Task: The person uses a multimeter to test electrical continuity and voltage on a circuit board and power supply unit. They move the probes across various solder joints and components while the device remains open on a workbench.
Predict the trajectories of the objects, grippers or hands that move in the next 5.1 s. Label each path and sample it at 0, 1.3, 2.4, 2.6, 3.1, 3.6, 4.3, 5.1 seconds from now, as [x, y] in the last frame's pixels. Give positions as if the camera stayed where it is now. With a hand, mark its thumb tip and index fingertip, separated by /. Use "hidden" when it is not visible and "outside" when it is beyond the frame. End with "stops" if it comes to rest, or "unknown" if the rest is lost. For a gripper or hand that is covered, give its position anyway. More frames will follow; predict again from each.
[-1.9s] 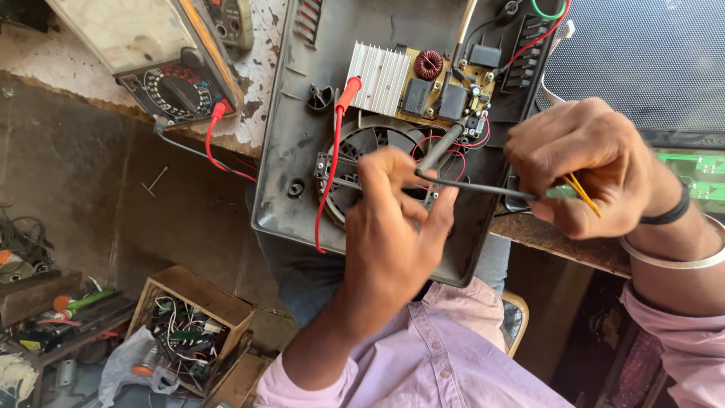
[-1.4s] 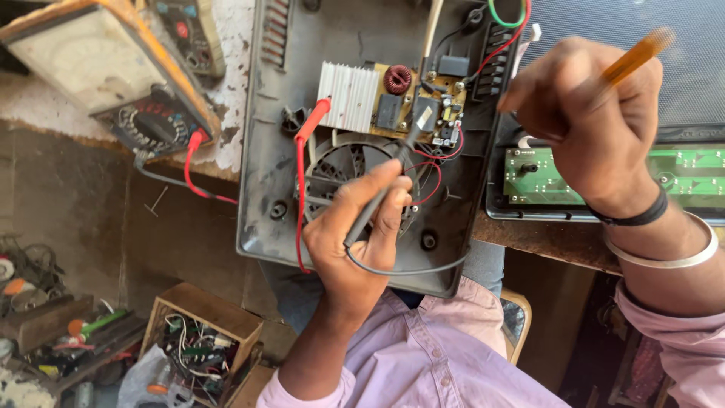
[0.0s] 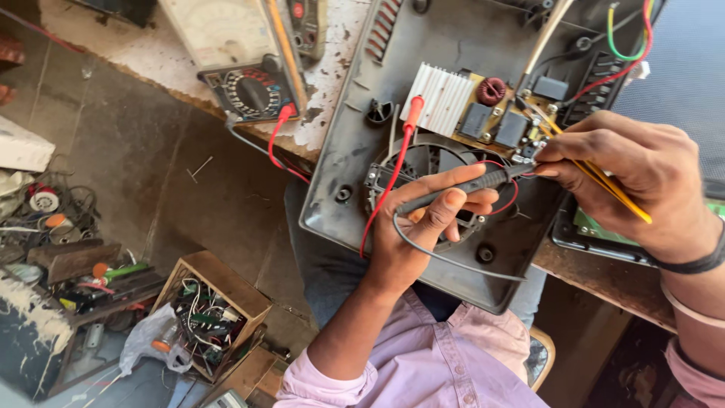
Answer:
black multimeter probe: [455, 190] [482, 195] [487, 176] stops
yellow tweezers: [591, 170] [637, 117] [620, 116] [615, 125] [581, 115] [566, 135] [549, 153] [556, 145]
left hand: [454, 194]/[473, 166] [508, 187]/[509, 154] [515, 162]/[522, 144] [517, 162]/[522, 144] [515, 160]/[519, 145] [513, 161]/[520, 146] [513, 162]/[517, 143] [512, 164]/[513, 142]
right hand: [542, 164]/[548, 147] [597, 101]/[592, 98] [571, 104]/[564, 95] [555, 130]/[565, 115] [545, 139]/[554, 118] [537, 156]/[547, 137] [527, 173]/[541, 144] [535, 160]/[538, 138]

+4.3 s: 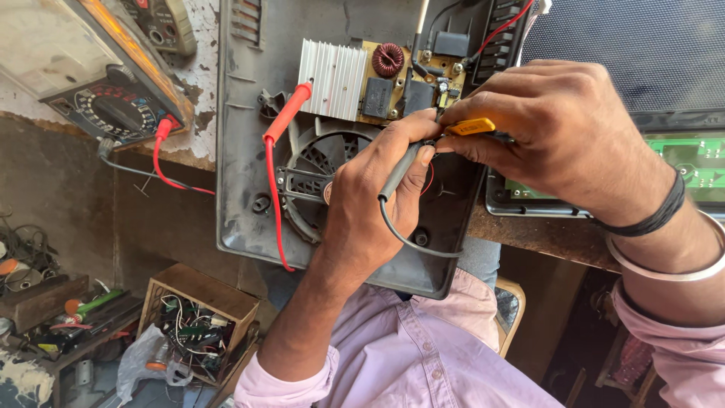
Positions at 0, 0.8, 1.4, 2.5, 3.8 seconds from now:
yellow tweezers: [468, 128] [472, 118] [479, 116] [475, 115] [472, 125]
right hand: [448, 155]/[457, 119] [455, 138]/[451, 114] [463, 137]/[452, 115] [450, 140]/[458, 114] [472, 134]/[473, 101]

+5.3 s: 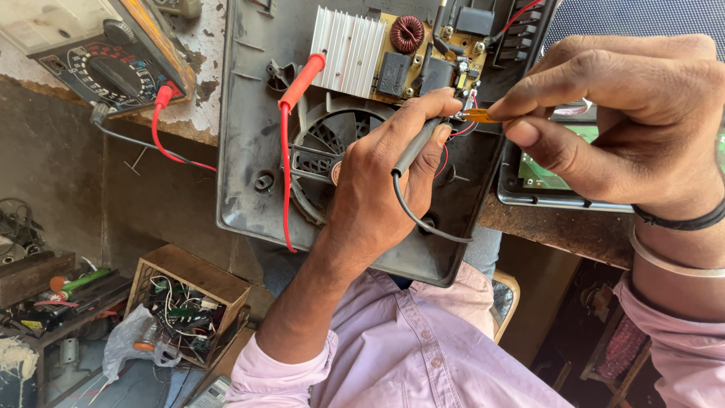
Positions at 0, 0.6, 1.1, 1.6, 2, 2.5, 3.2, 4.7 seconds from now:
yellow tweezers: [485, 116] [492, 116] [494, 113] [488, 117] [482, 116] [483, 115] [483, 117] [509, 99]
right hand: [507, 114]/[512, 99] [490, 131]/[516, 105] [499, 124]/[522, 99] [495, 130]/[510, 103] [496, 119]/[497, 94] [495, 116]/[497, 88] [506, 108]/[511, 89] [480, 110]/[486, 89]

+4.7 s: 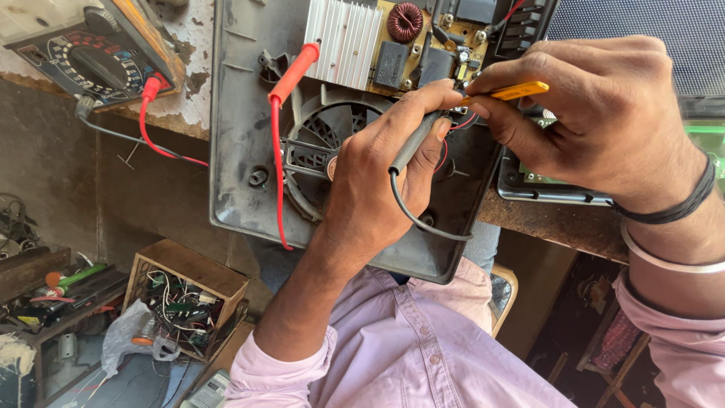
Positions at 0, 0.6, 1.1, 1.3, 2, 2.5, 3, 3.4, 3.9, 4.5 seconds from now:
right hand: [477, 104]/[484, 83] [469, 107]/[473, 80] [468, 113]/[479, 88] [471, 114]/[479, 89] [488, 103]/[500, 80] [485, 102]/[495, 76] [485, 104]/[492, 78] [482, 105]/[492, 79] [488, 100]/[500, 80] [484, 99]/[498, 82]

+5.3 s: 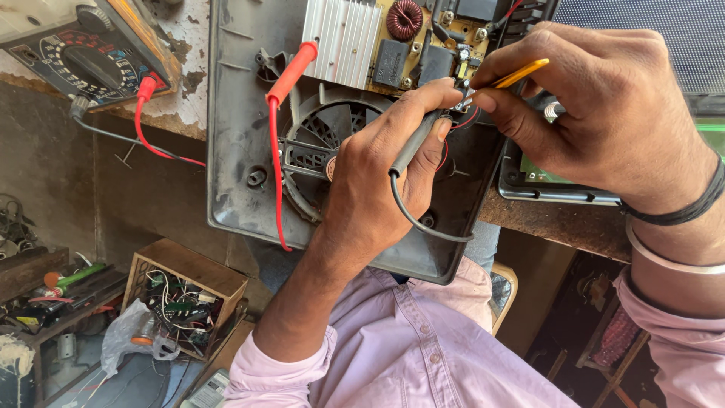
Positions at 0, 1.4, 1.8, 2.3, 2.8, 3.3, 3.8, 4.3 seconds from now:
yellow tweezers: [507, 80] [512, 88] [509, 86] [508, 87] [510, 88] [507, 92] [499, 91] [490, 88]

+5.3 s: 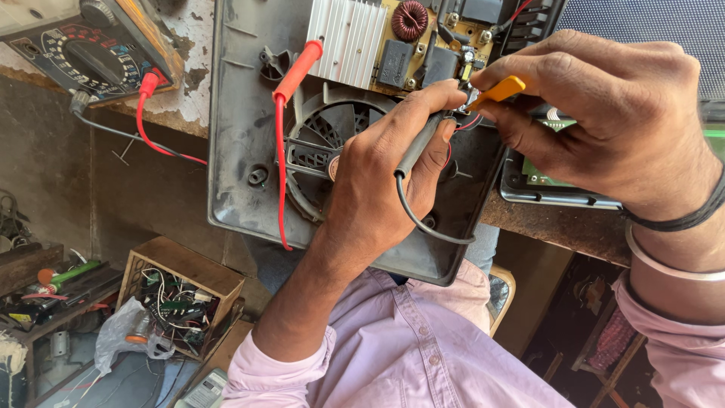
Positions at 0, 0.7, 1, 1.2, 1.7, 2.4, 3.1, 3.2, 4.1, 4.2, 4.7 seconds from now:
yellow tweezers: [496, 93] [492, 100] [493, 100] [498, 98] [514, 100] [513, 105] [510, 104] [510, 106] [533, 95] [561, 67] [572, 44]
right hand: [476, 111]/[488, 73] [469, 122]/[488, 80] [468, 119]/[495, 82] [475, 114]/[505, 83] [487, 110]/[519, 82] [481, 116]/[513, 88] [482, 116]/[521, 89] [484, 115]/[524, 92] [508, 93]/[543, 84] [519, 84]/[553, 74] [535, 66]/[557, 59]

